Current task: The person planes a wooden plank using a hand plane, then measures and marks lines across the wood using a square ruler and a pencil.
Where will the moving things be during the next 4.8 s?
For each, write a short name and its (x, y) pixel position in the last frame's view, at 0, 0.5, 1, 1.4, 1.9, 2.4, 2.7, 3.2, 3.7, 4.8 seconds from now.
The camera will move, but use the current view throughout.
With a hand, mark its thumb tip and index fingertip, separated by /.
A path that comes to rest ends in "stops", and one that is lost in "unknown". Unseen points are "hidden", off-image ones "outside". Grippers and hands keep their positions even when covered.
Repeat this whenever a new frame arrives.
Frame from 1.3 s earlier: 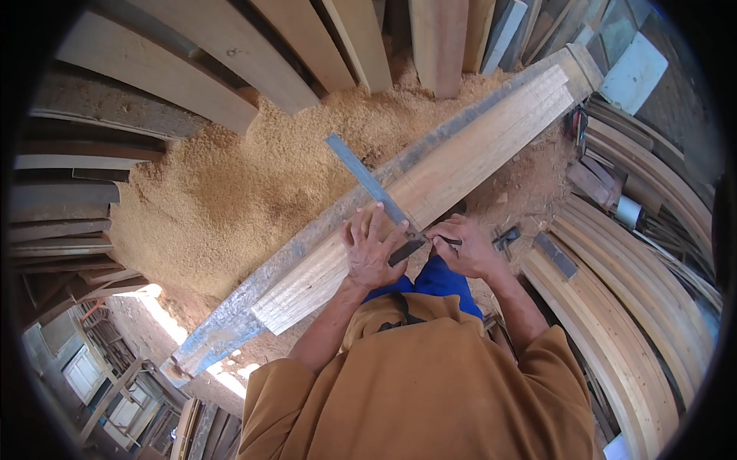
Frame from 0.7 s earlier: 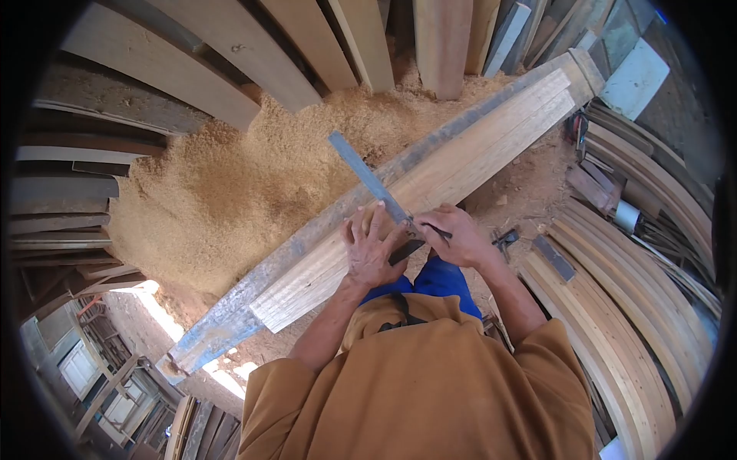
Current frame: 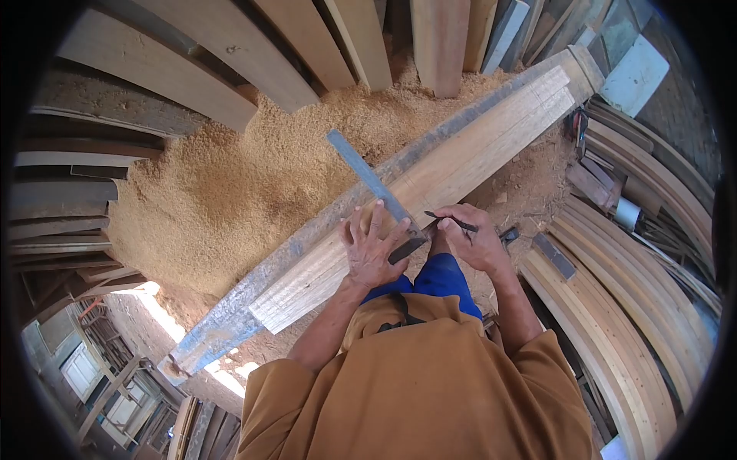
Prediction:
metal try square with black handle: (381, 193) (382, 191) (381, 190) (381, 189) (380, 189) (381, 192) (378, 197) (383, 194) (468, 173) (544, 90)
black pencil: (453, 221) (447, 219) (441, 216) (416, 200) (430, 214) (446, 241) (420, 242) (424, 238) (496, 226) (566, 133)
left hand: (404, 258)/(409, 223) (404, 258)/(409, 223) (406, 258)/(409, 222) (407, 257)/(407, 222) (405, 259)/(410, 223) (405, 258)/(409, 223) (399, 263)/(404, 225) (402, 259)/(407, 223) (403, 247)/(391, 206) (403, 240)/(367, 200)
right hand: (444, 224)/(439, 215) (439, 222)/(434, 213) (432, 220)/(428, 209) (410, 203)/(403, 188) (422, 216)/(415, 206) (437, 243)/(433, 235) (413, 244)/(415, 246) (419, 239)/(419, 247) (489, 201)/(481, 204) (558, 110)/(556, 115)

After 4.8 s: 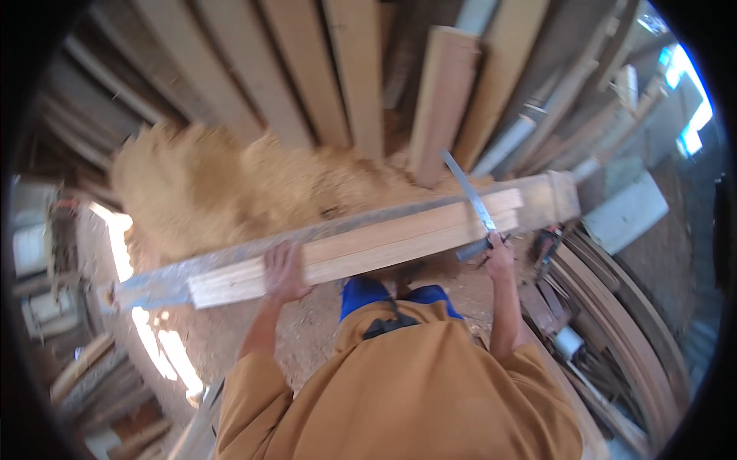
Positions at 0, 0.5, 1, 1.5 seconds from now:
metal try square with black handle: (479, 208) (567, 221) (539, 211) (538, 209)
black pencil: (493, 252) (539, 239) hidden hidden
right hand: (494, 230)/(490, 234) (553, 218)/(550, 221) (525, 222)/(535, 216) (484, 253)/(488, 255)

